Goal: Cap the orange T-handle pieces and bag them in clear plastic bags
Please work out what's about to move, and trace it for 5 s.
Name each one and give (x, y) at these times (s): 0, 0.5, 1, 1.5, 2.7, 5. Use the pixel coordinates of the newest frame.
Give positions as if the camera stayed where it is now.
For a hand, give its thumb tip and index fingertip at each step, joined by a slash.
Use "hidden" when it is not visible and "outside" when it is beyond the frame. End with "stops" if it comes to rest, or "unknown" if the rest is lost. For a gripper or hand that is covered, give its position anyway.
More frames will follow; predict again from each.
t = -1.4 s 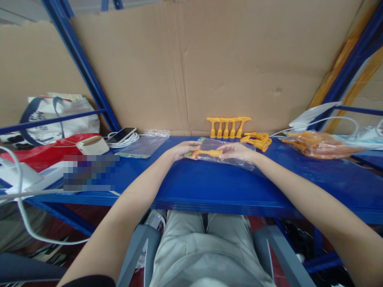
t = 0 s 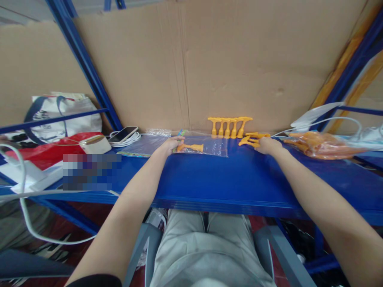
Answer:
clear plastic bag: (200, 145) (202, 145) (215, 151) (218, 155) (220, 154) (201, 146)
orange T-handle piece: (191, 147) (191, 148) (204, 154) (207, 156) (207, 157) (189, 150)
orange T-handle piece: (251, 143) (235, 146) (222, 147) (217, 149) (212, 147) (191, 143)
left hand: (183, 143)/(185, 138) (185, 143)/(186, 137) (197, 147)/(200, 142) (200, 149)/(203, 144) (198, 151)/(202, 151) (184, 146)/(179, 144)
right hand: (251, 146)/(254, 145) (238, 148)/(238, 149) (228, 151)/(221, 147) (224, 153)/(219, 150) (220, 151)/(220, 145) (253, 139)/(256, 139)

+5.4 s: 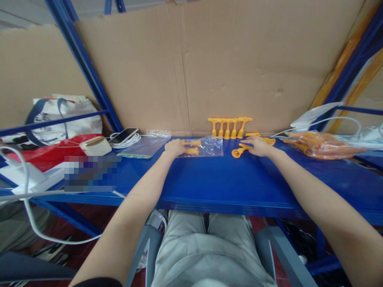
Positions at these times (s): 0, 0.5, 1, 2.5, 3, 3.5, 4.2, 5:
clear plastic bag: (201, 147) (202, 148) (206, 155) (211, 152) (217, 154) (216, 153) (214, 152) (209, 149)
orange T-handle piece: (189, 151) (190, 151) (192, 155) hidden (204, 159) (204, 158) (205, 157) (201, 153)
orange T-handle piece: (191, 143) (192, 143) (197, 147) hidden (207, 150) (207, 150) (208, 149) (203, 147)
orange T-handle piece: (242, 150) (236, 143) (224, 148) (213, 146) (215, 147) (211, 147) (212, 147) (207, 145)
left hand: (185, 146)/(180, 145) (185, 143)/(184, 144) (195, 144)/(197, 145) unknown
right hand: (248, 148)/(240, 143) (240, 144)/(239, 144) (229, 149)/(228, 151) (223, 149)/(223, 146) (224, 148)/(227, 145) (223, 151)/(222, 147) (218, 146)/(216, 142) (256, 142)/(256, 137)

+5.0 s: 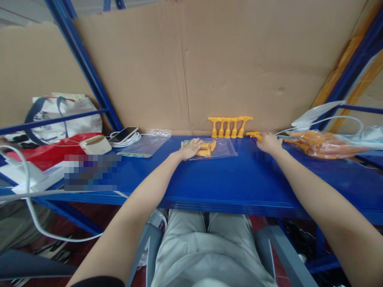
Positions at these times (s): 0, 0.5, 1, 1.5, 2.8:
orange T-handle piece: (257, 136) (250, 146) (246, 143) (230, 148) (223, 147)
left hand: (200, 145)/(202, 141) (195, 143)/(198, 140) (193, 141)/(187, 137) unknown
right hand: (257, 141)/(257, 136) (253, 139)/(250, 140) (249, 145)/(246, 144) (235, 148)/(232, 150) (224, 151)/(222, 151)

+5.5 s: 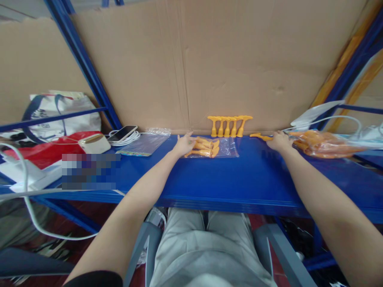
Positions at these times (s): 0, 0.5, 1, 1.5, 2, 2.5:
orange T-handle piece: (265, 138) (262, 141) (258, 145) (237, 143) (226, 147) (227, 145)
left hand: (194, 142)/(199, 140) (193, 143)/(197, 143) (191, 141)/(194, 141) (197, 140)/(199, 141) (203, 141)/(205, 142) (205, 141)/(206, 142)

